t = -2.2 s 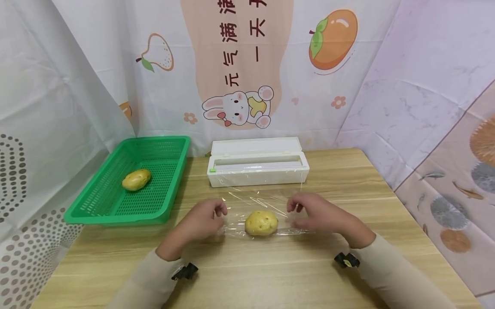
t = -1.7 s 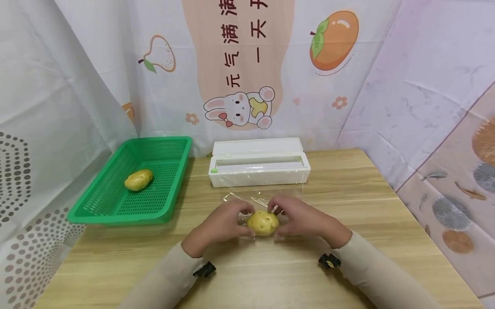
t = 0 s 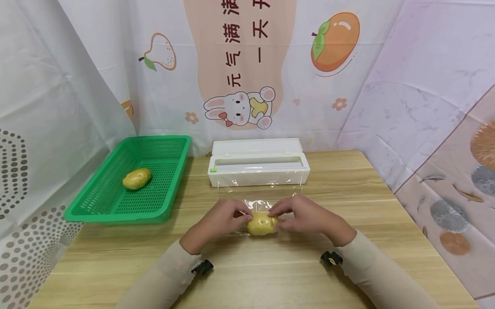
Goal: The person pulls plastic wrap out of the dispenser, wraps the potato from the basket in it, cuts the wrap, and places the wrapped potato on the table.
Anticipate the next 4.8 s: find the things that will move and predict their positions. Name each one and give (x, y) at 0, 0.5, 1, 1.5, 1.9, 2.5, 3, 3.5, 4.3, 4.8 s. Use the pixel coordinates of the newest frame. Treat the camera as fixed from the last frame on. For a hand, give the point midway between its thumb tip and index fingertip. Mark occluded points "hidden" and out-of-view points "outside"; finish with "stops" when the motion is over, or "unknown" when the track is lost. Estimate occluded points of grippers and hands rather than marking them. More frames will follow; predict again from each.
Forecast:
yellow potato: (262, 224) (262, 218) (263, 216) (263, 213) (262, 210) (262, 207) (262, 204) stops
sheet of clear plastic wrap: (261, 206) (261, 202) (262, 201) (263, 199) (263, 197) (260, 194) (260, 191) stops
left hand: (250, 221) (252, 223) (252, 221) (251, 217) (251, 212) (250, 207) (249, 205) (251, 200) stops
right hand: (271, 224) (271, 223) (268, 220) (270, 216) (269, 209) (269, 201) (269, 199) (267, 198) (269, 202) (269, 202)

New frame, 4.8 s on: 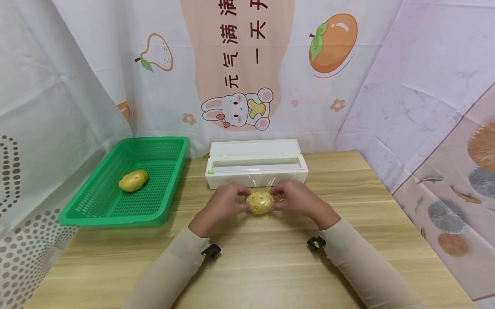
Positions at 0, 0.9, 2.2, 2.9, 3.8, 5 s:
sheet of clear plastic wrap: (259, 193) (256, 196) (234, 200) stops
left hand: (250, 203) (237, 194) (212, 168) (212, 171) stops
right hand: (267, 204) (270, 203) (234, 171) (215, 171) (207, 172) (217, 174)

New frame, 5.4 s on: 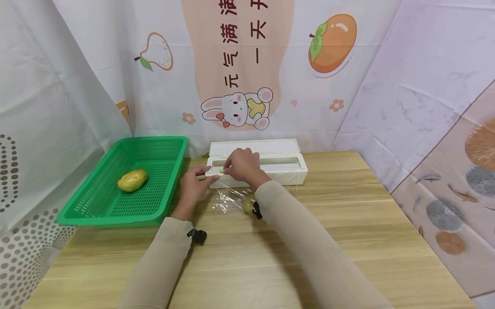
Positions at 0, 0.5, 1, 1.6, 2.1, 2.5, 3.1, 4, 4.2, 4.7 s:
green slide cutter: (222, 171) (230, 171) (241, 171) (252, 169) (256, 169) (267, 169) (289, 167) (299, 166) stops
right hand: (221, 173) (228, 172) (240, 171) (252, 171) (256, 170) (267, 170) (291, 168) (303, 167) (305, 166) (293, 170)

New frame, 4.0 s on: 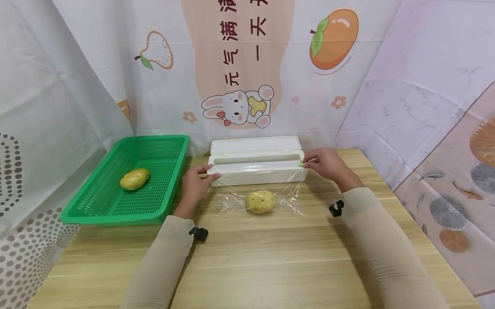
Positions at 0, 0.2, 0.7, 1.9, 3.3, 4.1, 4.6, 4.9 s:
left hand: (213, 170) (213, 169) (213, 169) (213, 183) (218, 213) (222, 207) (248, 217) (249, 214)
right hand: (304, 165) (306, 164) (295, 168) (303, 181) (297, 206) (290, 195) (265, 192) (265, 196)

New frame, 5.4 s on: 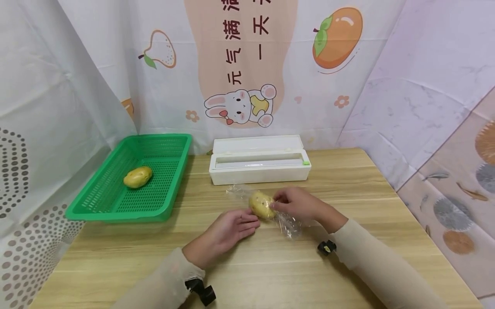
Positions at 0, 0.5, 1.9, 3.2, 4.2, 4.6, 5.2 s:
yellow potato: (262, 205) (262, 209) (259, 212) (260, 212) (262, 217) stops
sheet of clear plastic wrap: (264, 208) (264, 218) (260, 225) (260, 210) stops
left hand: (249, 216) (249, 215) (248, 233) (256, 223) (253, 214) stops
right hand: (269, 207) (272, 219) (267, 235) (267, 228) (268, 216) (269, 215) (265, 208)

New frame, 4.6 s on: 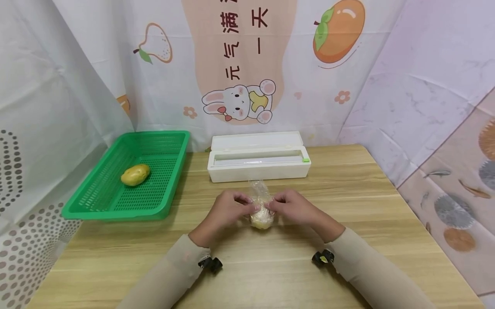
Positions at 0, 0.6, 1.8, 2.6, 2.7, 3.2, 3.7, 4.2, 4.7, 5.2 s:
sheet of clear plastic wrap: (261, 209) (260, 209) (260, 215) (271, 220) (270, 222) (262, 224) (264, 225) (264, 219) (261, 211) (262, 210)
left hand: (254, 210) (251, 210) (257, 209) (250, 206) (250, 206) (247, 216) (251, 222) (257, 220) (255, 215) (254, 213)

